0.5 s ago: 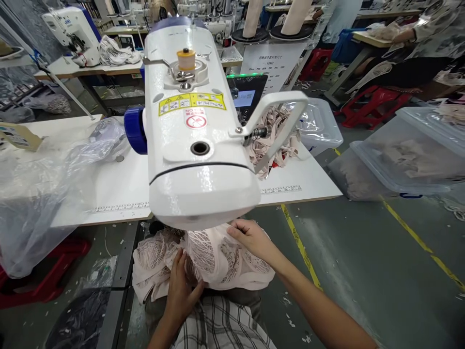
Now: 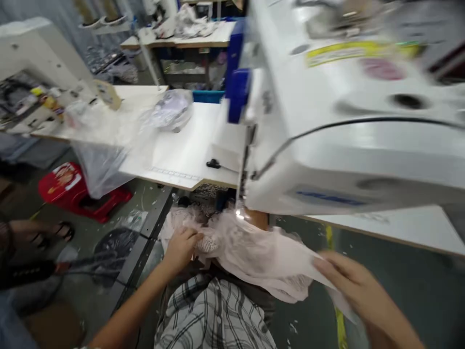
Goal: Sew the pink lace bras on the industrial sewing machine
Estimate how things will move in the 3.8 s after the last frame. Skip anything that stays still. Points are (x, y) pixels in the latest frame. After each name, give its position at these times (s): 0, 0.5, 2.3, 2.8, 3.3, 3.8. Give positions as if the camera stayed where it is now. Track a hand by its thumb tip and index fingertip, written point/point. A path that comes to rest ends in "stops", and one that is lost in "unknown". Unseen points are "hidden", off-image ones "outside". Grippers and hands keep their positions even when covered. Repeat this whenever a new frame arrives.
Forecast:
pink lace bra: (185, 231) (177, 234) hidden hidden (175, 241) (178, 236)
left hand: (193, 245)/(204, 237) (185, 227)/(180, 220) unknown
right hand: (311, 257)/(311, 270) (273, 260)/(275, 242) unknown

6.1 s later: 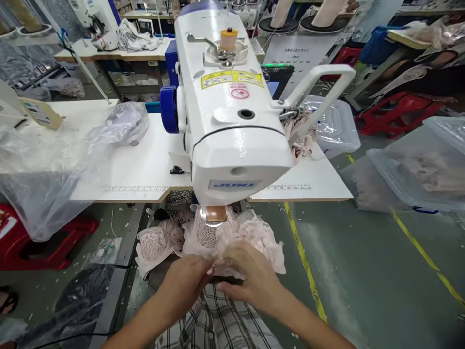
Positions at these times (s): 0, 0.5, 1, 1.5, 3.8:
pink lace bra: (217, 264) (219, 247) (221, 233) (210, 234) (220, 228)
left hand: (211, 272)/(218, 264) (208, 224)/(204, 230) (201, 205)/(197, 212) (191, 206)/(188, 214) (205, 196)/(196, 200)
right hand: (212, 289)/(215, 260) (225, 224)/(238, 239) (224, 204)/(234, 213) (229, 242)/(219, 228) (224, 208)/(229, 208)

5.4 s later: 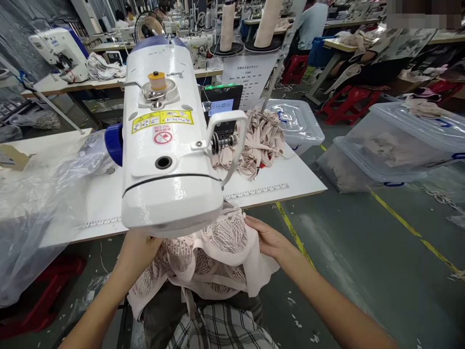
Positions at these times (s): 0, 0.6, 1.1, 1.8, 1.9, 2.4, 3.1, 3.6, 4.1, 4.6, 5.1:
pink lace bra: (203, 249) (201, 270) (204, 259) (209, 259) (211, 260) (197, 270) (174, 289) (135, 304) stops
pink lace bra: (145, 286) (145, 286) (145, 286) (145, 286) (145, 286) (145, 286) (124, 298) outside (177, 330) (194, 264) (191, 261)
left hand: (165, 225)/(160, 234) (189, 243)/(185, 258) (179, 229)/(173, 239) (197, 282)/(176, 251) (202, 284)/(185, 257) (159, 283)/(164, 263) (139, 282)/(140, 295) (129, 293)/(138, 301) (216, 293)/(200, 307) (183, 235)/(174, 254) (175, 237)/(177, 242)
right hand: (245, 220)/(241, 218) (202, 243)/(220, 255) (196, 225)/(215, 233) (219, 235)/(236, 244) (222, 236)/(238, 245) (251, 247)/(267, 261) (173, 304)/(165, 287) (140, 345)/(142, 330) unknown

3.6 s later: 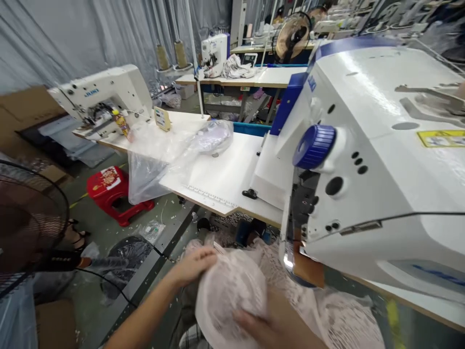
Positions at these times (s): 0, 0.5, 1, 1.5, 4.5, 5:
pink lace bra: (231, 294) hidden hidden outside (383, 301) (384, 296)
left hand: (218, 254)/(214, 264) (341, 346)/(305, 337) (297, 249)/(278, 258) (278, 242)/(277, 248) unknown

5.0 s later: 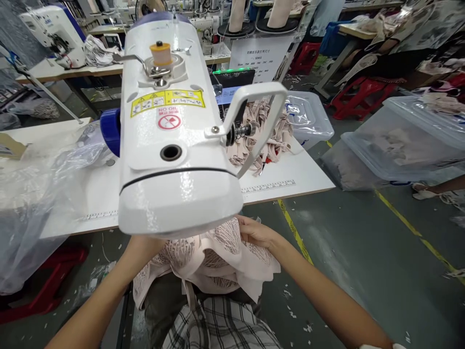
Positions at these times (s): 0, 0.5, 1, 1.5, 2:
pink lace bra: (203, 250) (212, 257) (214, 294) (209, 290) (211, 266)
right hand: (229, 231)/(220, 219) (246, 230)/(244, 231) (204, 282)/(201, 275) (206, 275)/(205, 281) (203, 225)/(219, 230)

